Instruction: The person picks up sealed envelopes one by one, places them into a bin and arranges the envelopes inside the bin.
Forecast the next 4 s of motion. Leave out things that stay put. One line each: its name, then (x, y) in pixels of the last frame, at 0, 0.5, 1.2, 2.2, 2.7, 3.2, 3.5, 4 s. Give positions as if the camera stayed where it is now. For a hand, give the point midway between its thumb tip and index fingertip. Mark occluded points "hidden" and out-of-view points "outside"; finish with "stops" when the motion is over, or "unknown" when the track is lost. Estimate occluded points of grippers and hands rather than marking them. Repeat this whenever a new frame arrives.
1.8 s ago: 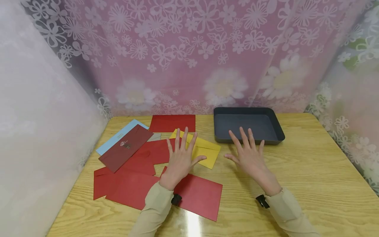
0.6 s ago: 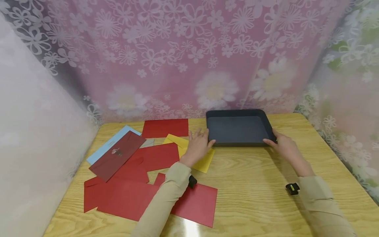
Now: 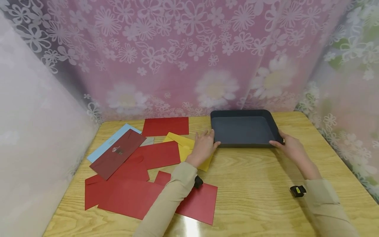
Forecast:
dark gray tray: (245, 128) (250, 133) (252, 141) (254, 152) (254, 155) stops
left hand: (221, 136) (225, 142) (226, 151) (227, 165) (226, 170) (226, 170) (226, 170) (219, 165)
right hand: (278, 135) (283, 140) (287, 148) (292, 159) (292, 162) (282, 172) stops

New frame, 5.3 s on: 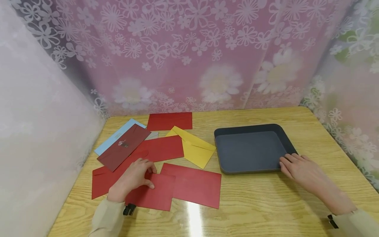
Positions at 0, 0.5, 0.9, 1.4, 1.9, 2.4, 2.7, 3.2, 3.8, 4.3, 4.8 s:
red envelope: (144, 190) (151, 183) (165, 169) (189, 151) (231, 137) (255, 136) (253, 148) (252, 156) stops
left hand: (159, 180) (166, 170) (176, 156) (199, 134) (239, 123) (257, 123) (258, 135) (255, 141) (243, 136) (212, 146) (192, 163)

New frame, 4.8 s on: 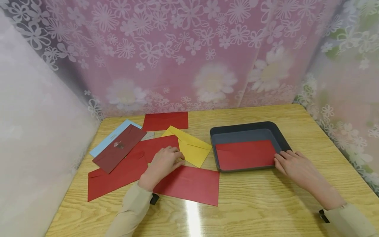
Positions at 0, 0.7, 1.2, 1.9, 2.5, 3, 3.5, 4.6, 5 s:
red envelope: (187, 184) (187, 184) (188, 187) (186, 180) (200, 161) (234, 136) (251, 133) (246, 155) (246, 155)
left hand: (188, 163) (184, 174) (184, 177) (185, 164) (194, 145) (224, 125) (245, 124) (238, 133) (210, 130)

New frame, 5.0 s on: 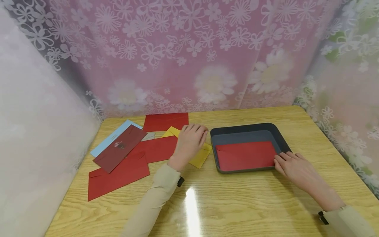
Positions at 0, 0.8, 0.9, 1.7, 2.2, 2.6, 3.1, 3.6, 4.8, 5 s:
maroon envelope with flower emblem: (120, 148) (120, 147) (120, 147) (136, 147) (154, 148) (156, 149) (157, 151) (157, 155) (167, 143) (176, 141)
red envelope: (119, 176) (119, 176) (119, 176) (119, 178) (128, 174) (131, 174) (132, 175) (134, 180) stops
left hand: (211, 131) (142, 142) (139, 146) (150, 155) (162, 158) (165, 154) (156, 147) (155, 152) (166, 130) (176, 126)

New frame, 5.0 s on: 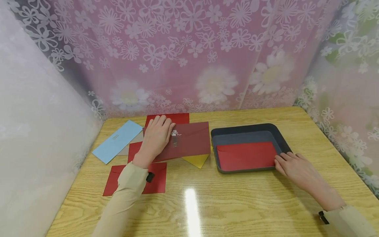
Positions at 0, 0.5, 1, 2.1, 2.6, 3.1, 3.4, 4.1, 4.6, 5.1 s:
maroon envelope with flower emblem: (177, 141) (213, 134) (249, 128) (250, 156) stops
red envelope: (138, 179) (138, 179) (138, 179) (138, 179) (138, 179) (138, 179) (138, 179) (141, 182) (146, 179) (151, 161)
left hand: (177, 126) (210, 119) (239, 122) (228, 136) (195, 134) (150, 146) (143, 159) (146, 175) (152, 169) (157, 149)

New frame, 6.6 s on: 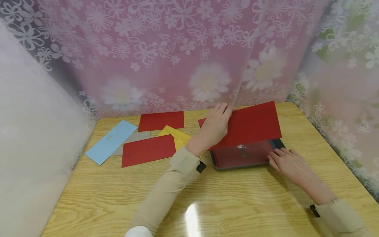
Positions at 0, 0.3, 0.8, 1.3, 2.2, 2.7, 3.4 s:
red envelope: (242, 126) (249, 131) (245, 149) (242, 152) stops
left hand: (237, 113) (246, 119) (247, 136) (236, 127) (178, 127) (156, 140) (152, 150)

